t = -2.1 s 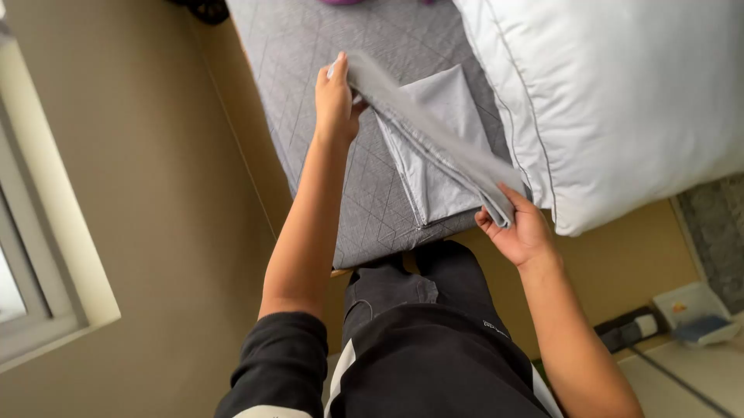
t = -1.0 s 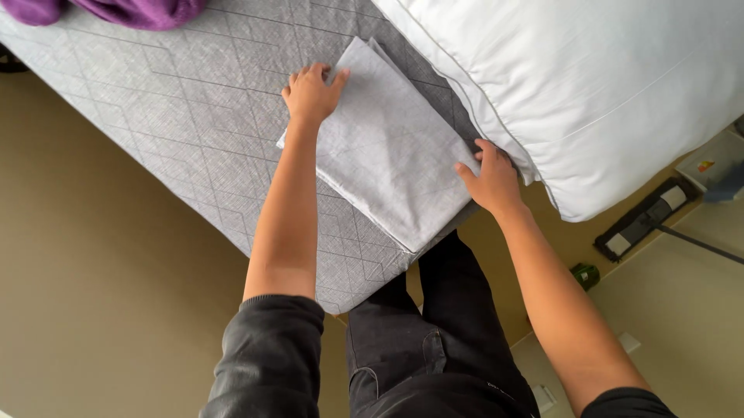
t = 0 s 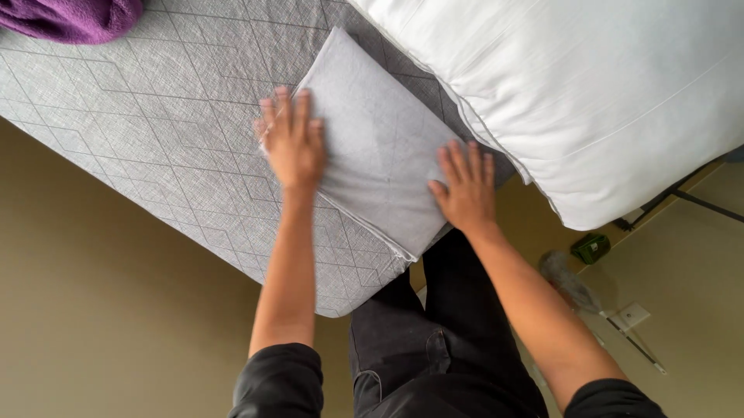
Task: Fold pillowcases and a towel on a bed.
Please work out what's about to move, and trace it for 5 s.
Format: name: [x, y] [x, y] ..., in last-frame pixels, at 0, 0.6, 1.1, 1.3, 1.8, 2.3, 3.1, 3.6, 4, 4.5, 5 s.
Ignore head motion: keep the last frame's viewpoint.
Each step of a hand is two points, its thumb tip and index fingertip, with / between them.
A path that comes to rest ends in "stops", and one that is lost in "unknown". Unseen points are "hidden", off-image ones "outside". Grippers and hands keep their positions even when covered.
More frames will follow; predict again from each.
light grey folded pillowcase: [372, 145] [375, 154] [378, 191] [386, 172] [386, 172] [386, 172] [386, 172] [386, 172] [386, 195] [426, 280] [261, 242]
left hand: [319, 118]/[304, 90] [399, 252]/[384, 229] [374, 267]/[346, 260] [400, 271]/[365, 267] [408, 176]/[376, 154] [331, 143]/[306, 125] [406, 199]/[380, 178] [414, 281]/[383, 278] [412, 281]/[393, 281] [410, 360]/[408, 337] outside
right hand: [431, 181]/[443, 145] [457, 208]/[462, 175] [454, 225]/[453, 193] [456, 236]/[456, 202] [386, 180]/[368, 157] [332, 111]/[319, 78] [395, 183]/[379, 154] [457, 244]/[455, 214] [473, 232]/[476, 214] [515, 326]/[491, 297] [417, 402]/[374, 331]

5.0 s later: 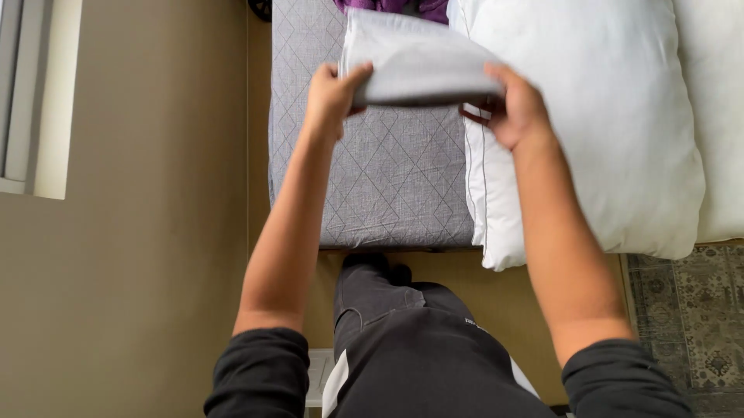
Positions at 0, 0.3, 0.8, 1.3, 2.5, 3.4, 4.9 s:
light grey folded pillowcase: [421, 64] [420, 174] [421, 181] [419, 187] [439, 127] stops
grey and green striped pillowcase: hidden hidden hidden hidden outside outside [356, 148]
left hand: [369, 63]/[352, 75] [378, 230]/[370, 232] [389, 221]/[365, 215] [388, 237]/[382, 247] [354, 136]/[358, 137] [371, 39]/[374, 45] [331, 163]/[314, 145]
right hand: [493, 65]/[477, 68] [453, 238]/[459, 237] [464, 231]/[473, 235] [454, 245]/[460, 245] [368, 143]/[364, 146] outside [420, 166]/[435, 152]

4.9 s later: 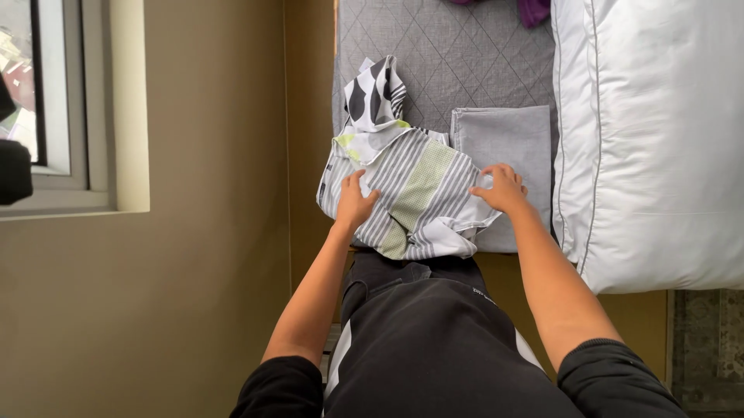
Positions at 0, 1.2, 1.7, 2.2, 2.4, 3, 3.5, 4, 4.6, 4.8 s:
grey and green striped pillowcase: [413, 192] [429, 234] [433, 80] outside [497, 50] [454, 149] [449, 162] [458, 154] [453, 109] [450, 85]
left hand: [377, 191]/[359, 170] [352, 203]/[355, 194] [298, 23]/[304, 31] outside [325, 155]/[331, 142] [325, 251]/[330, 246] [320, 266]/[325, 263] [314, 207]/[318, 202] [339, 75]/[340, 78] [340, 54]/[342, 57]
right hand: [470, 193]/[485, 176] [590, 177]/[585, 174] [694, 50]/[673, 38] outside [618, 181]/[607, 163] [558, 269]/[553, 261] [586, 255]/[581, 248] [621, 224]/[615, 219] [573, 96]/[565, 104] [563, 71]/[556, 81]

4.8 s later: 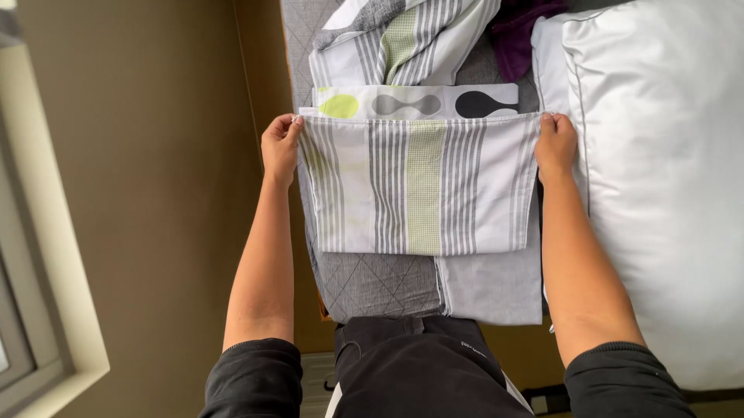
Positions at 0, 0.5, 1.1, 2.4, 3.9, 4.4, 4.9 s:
grey and green striped pillowcase: [421, 180] [412, 121] [422, 117] [431, 278] outside [447, 397] outside
left hand: [300, 118]/[303, 119] [299, 53]/[302, 59] [339, 134]/[314, 148] [241, 293]/[263, 290] outside/[197, 410] [202, 391]/[214, 379] outside/[198, 415]
right hand: [547, 114]/[539, 122] [508, 44]/[504, 53] [504, 108]/[528, 101] [625, 287]/[607, 275] outside [716, 366]/[705, 348] outside

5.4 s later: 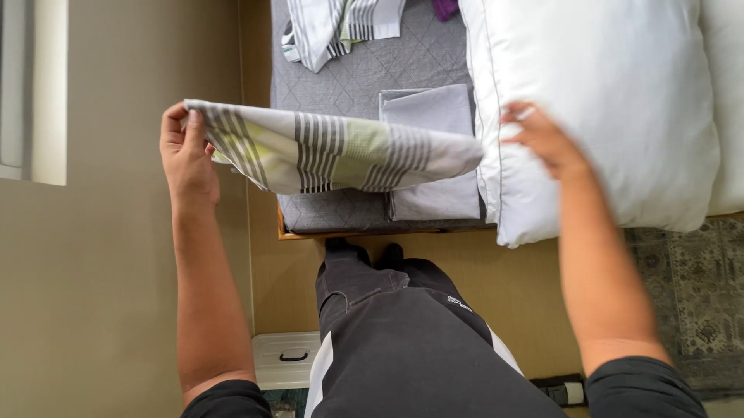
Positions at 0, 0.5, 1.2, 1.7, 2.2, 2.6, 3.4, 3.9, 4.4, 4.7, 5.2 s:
grey and green striped pillowcase: [343, 149] [320, 165] [382, 83] [424, 61] [423, 94] [405, 86] [390, 145] [398, 140] [404, 134] [401, 128] [400, 116]
left hand: [191, 114]/[193, 109] [197, 156]/[200, 154] [140, 42]/[152, 40] outside [216, 28]/[217, 12] [228, 7]/[225, 10] [305, 212]/[306, 212] [310, 187]/[310, 194] [321, 144]/[310, 150] [320, 85]/[305, 77] [334, 69]/[332, 58]
right hand: [503, 119]/[499, 120] [412, 178]/[411, 189] outside/[628, 5] [678, 30]/[700, 22] [686, 34]/[691, 27] [610, 21]/[622, 17] [478, 212]/[479, 212] [487, 174]/[489, 181] [493, 123]/[497, 128] [484, 79]/[489, 82] [473, 66]/[476, 69]

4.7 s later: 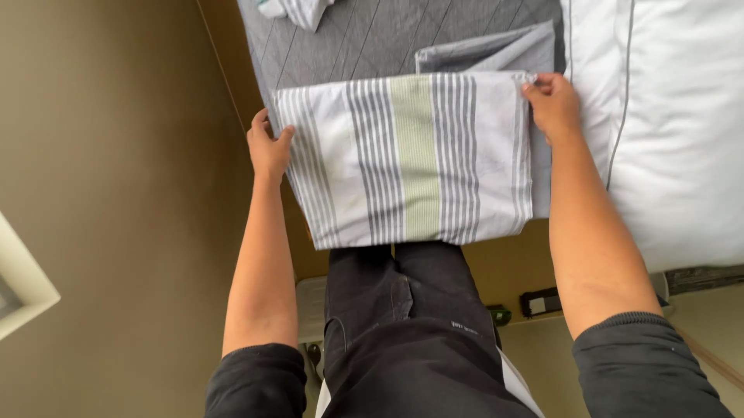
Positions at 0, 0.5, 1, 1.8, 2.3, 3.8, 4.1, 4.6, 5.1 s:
grey and green striped pillowcase: [409, 160] [407, 150] [408, 141] [409, 182] [410, 203] [395, 245] [416, 205] [396, 214] [388, 223]
left hand: [290, 129]/[266, 115] [303, 98]/[297, 81] [423, 168]/[426, 138] [318, 265]/[318, 262] [313, 281]/[314, 277] [299, 218]/[290, 206] [298, 172]/[296, 168] [280, 168]/[288, 163] [272, 171]/[281, 159]
right hand: [528, 84]/[535, 82] [512, 56]/[516, 60] [459, 129]/[473, 97] [507, 251]/[521, 247] [518, 284]/[515, 285] [344, 317]/[340, 306] [326, 298]/[327, 279] [276, 173]/[279, 162] [268, 176]/[277, 165]

